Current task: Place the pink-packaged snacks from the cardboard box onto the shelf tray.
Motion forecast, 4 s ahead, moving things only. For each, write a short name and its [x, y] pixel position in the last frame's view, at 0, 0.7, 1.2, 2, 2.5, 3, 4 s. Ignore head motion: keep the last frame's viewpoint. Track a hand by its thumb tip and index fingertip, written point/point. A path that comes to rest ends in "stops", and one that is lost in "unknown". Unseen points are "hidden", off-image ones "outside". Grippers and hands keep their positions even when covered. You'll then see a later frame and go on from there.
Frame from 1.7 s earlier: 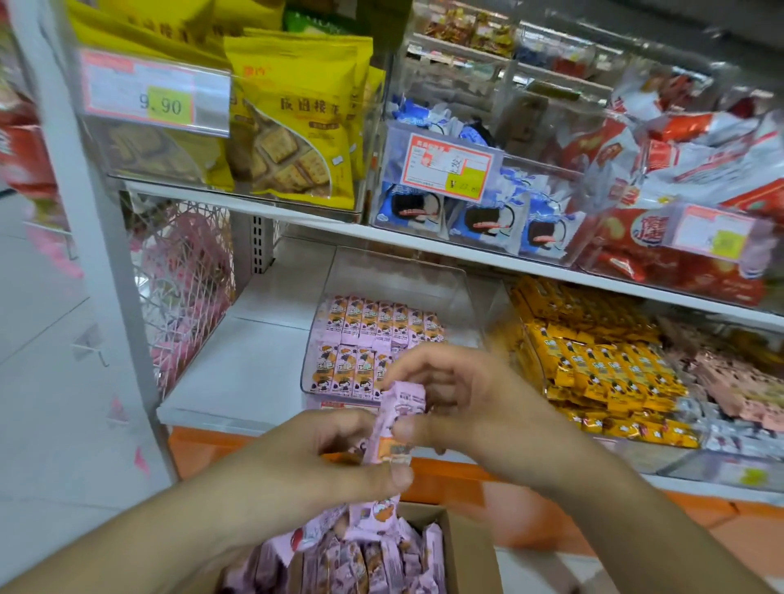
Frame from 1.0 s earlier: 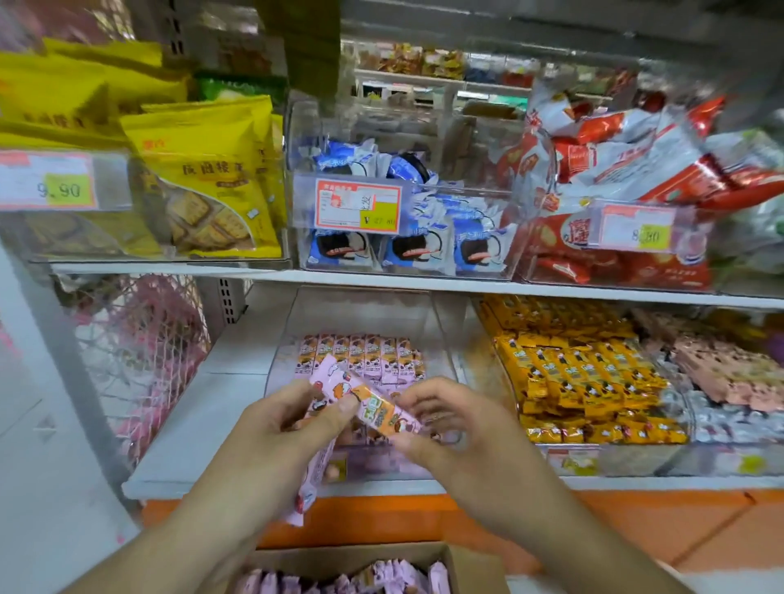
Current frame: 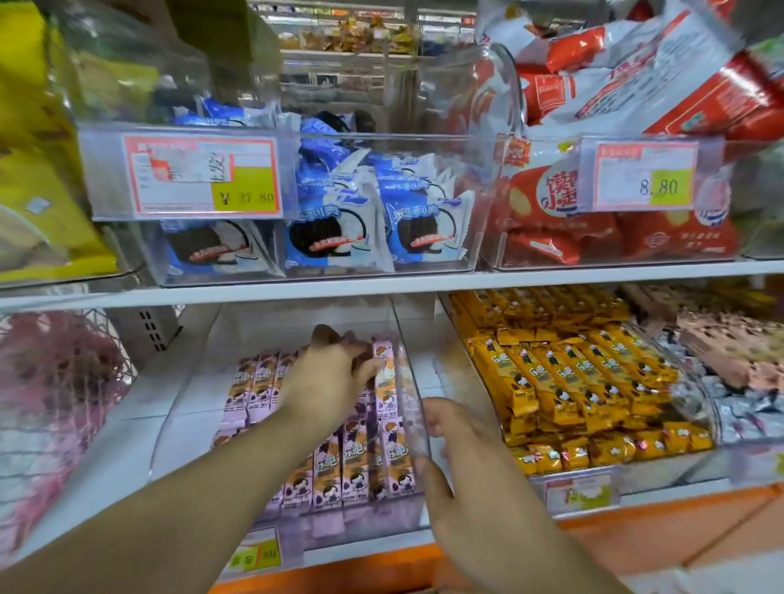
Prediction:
pink snack bar: hidden hidden hidden [344, 441] [359, 423] [372, 429] [400, 450]
left hand: [382, 359]/[373, 363] [384, 370]/[381, 346] [388, 391]/[383, 353] [376, 438]/[364, 360] [350, 420]/[324, 383] [369, 423]/[354, 379] [398, 454]/[377, 392]
right hand: [417, 447]/[407, 395] [414, 449]/[400, 397] [418, 449]/[402, 396] [410, 425]/[392, 356] [390, 445]/[382, 439] [421, 440]/[407, 386] [427, 450]/[407, 392]

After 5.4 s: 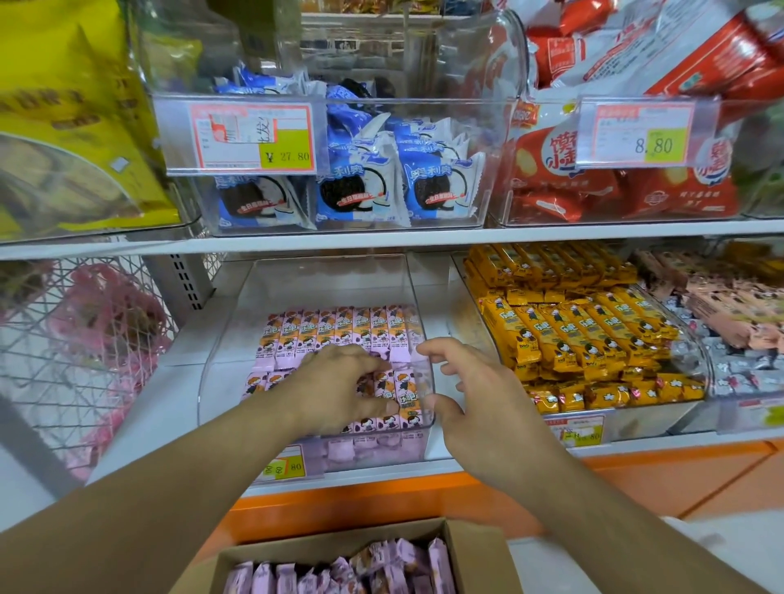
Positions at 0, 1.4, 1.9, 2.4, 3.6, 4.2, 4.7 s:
pink snack bar: hidden hidden hidden hidden outside [51, 450] [245, 333]
pink snack bar: hidden hidden outside outside outside [11, 484] [59, 461]
pink snack bar: hidden hidden hidden hidden outside [5, 486] [48, 468]
left hand: [398, 408]/[389, 363] outside outside outside outside/[215, 577] [99, 478]/[121, 460] [119, 454]/[135, 441]
right hand: [433, 392]/[419, 342] outside outside outside/[295, 570] [256, 523]/[289, 467] [104, 507]/[128, 356] [252, 353]/[263, 320]

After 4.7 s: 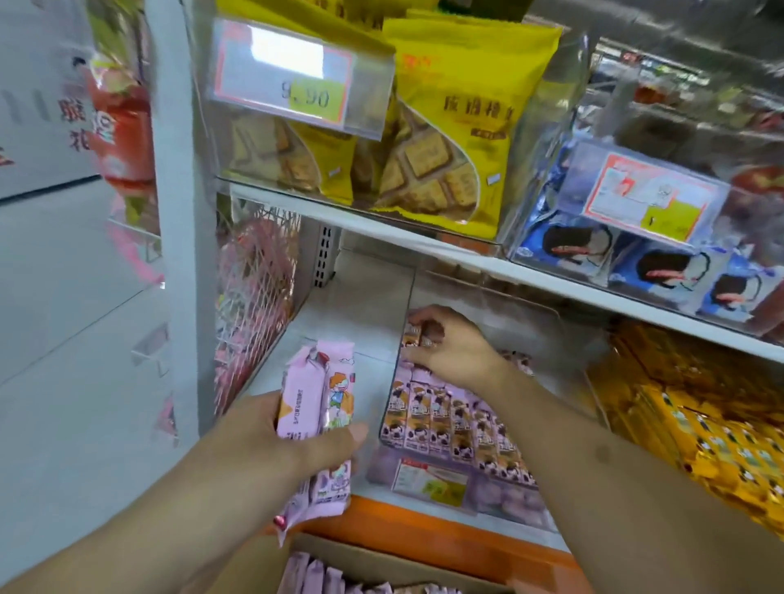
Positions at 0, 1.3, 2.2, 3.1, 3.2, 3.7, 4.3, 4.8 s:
pink snack bar: [336, 426] [457, 372] [428, 343] stops
pink snack bar: [298, 423] [343, 447] [415, 467] [454, 468] [454, 470] [462, 357] [449, 351] [449, 351]
left hand: [372, 436]/[362, 423] [418, 446]/[399, 455] [453, 481]/[437, 403] [472, 469]/[451, 473] [476, 471]/[451, 477] unknown
right hand: [402, 357]/[412, 328] [449, 409]/[473, 346] [481, 481]/[437, 396] [464, 558]/[468, 401] [463, 561]/[465, 409] [460, 373]/[473, 339] [479, 382]/[483, 341] outside

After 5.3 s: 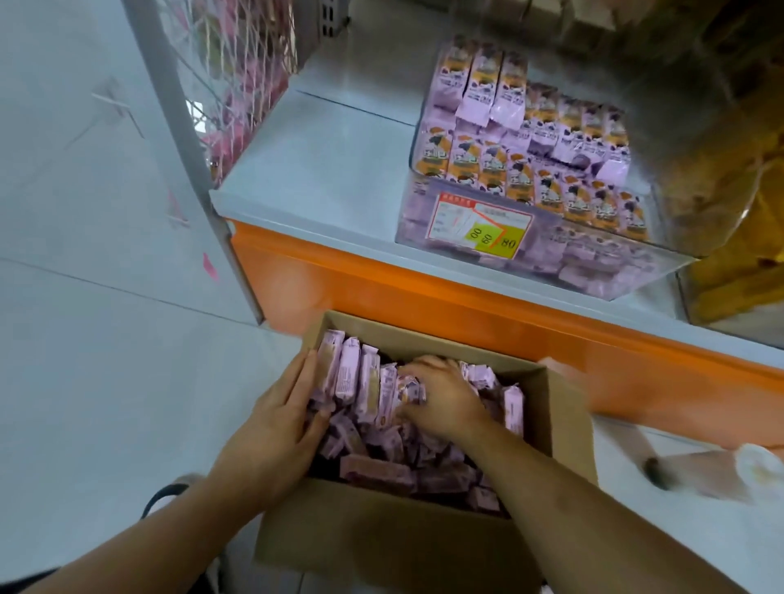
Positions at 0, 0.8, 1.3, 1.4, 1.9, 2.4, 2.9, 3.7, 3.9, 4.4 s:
pink snack bar: hidden hidden hidden hidden [432, 442] [694, 340] outside [714, 154] [638, 124] [574, 71]
pink snack bar: hidden [413, 445] [337, 408] [337, 407] [354, 412] [439, 292] [525, 22] [572, 123] [535, 116] [468, 104]
pink snack bar: [410, 391] [408, 381] [323, 377] [325, 375] [344, 362] [418, 151] outside [515, 11] [485, 18] [422, 5]
left hand: [333, 400]/[315, 341] [426, 421]/[424, 399] [340, 429]/[343, 401] [340, 423]/[342, 402] [355, 420]/[365, 386] [496, 330]/[486, 293] [641, 11]/[624, 48] [658, 127]/[636, 96] [603, 117]/[589, 85] [551, 100]/[521, 82]
right hand: [397, 408]/[399, 367] [403, 397]/[408, 349] [392, 465]/[377, 421] [376, 470]/[375, 435] [431, 429]/[425, 419] [770, 352]/outside outside [681, 235]/[782, 24] [577, 219]/outside [548, 118]/[585, 52]

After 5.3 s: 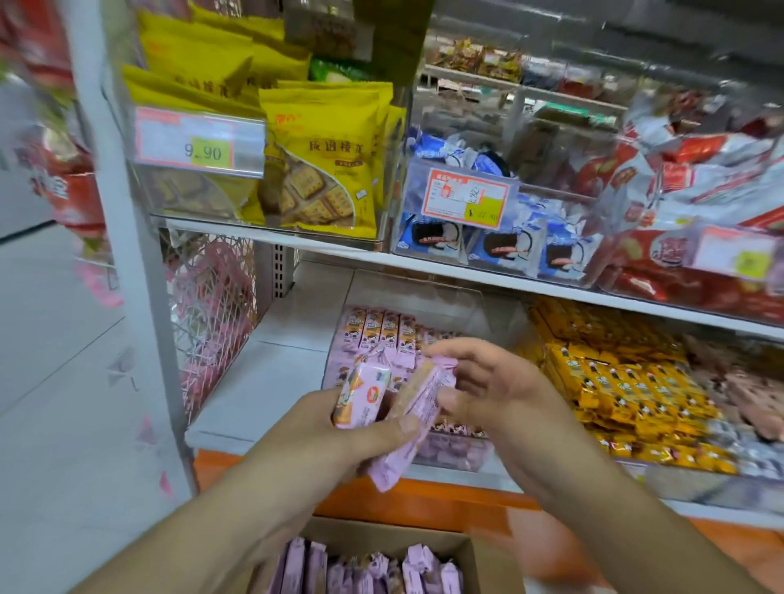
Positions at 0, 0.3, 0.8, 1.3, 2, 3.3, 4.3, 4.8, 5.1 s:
pink snack bar: [412, 420] [429, 387] [417, 391] [412, 395] [426, 338] stops
pink snack bar: [361, 394] [362, 395] [360, 395] [361, 402] [353, 409] [439, 430] [445, 345] stops
left hand: [422, 421]/[412, 413] [410, 433]/[404, 407] [410, 418]/[409, 420] [399, 404]/[400, 422] [389, 406]/[383, 418] [430, 477]/[429, 379] [460, 371]/[447, 327] [449, 357]/[452, 319] [442, 363]/[443, 327]
right hand: [433, 400]/[427, 362] [453, 377]/[459, 363] [442, 415]/[446, 367] [404, 430]/[421, 369] [438, 356]/[429, 323] [457, 399]/[455, 401] [503, 395]/[505, 349] stops

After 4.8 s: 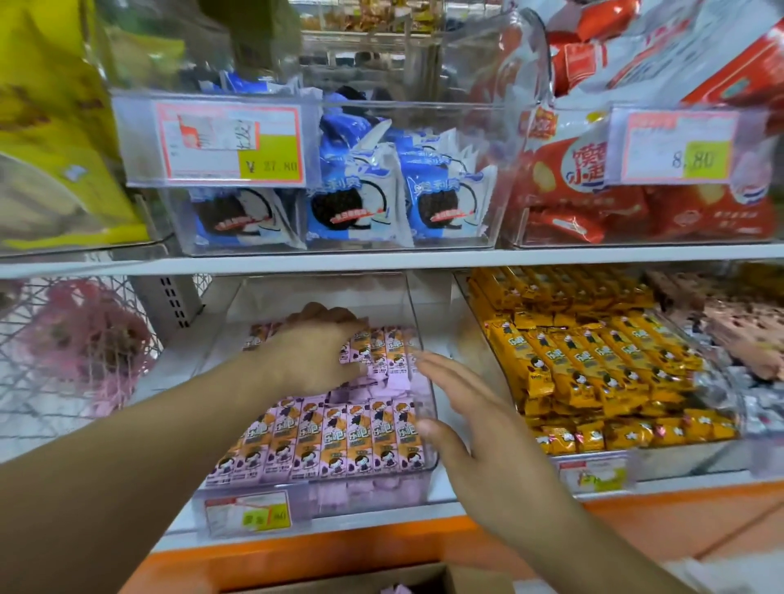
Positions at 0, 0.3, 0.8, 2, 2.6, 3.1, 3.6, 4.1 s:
pink snack bar: hidden hidden hidden outside outside outside outside [24, 583]
left hand: [370, 364]/[370, 314] [346, 380]/[347, 330] outside outside outside outside outside outside
right hand: [421, 412]/[416, 351] [416, 421]/[415, 353] outside outside outside outside/[214, 551] [243, 546]/[254, 541] outside/[193, 534]

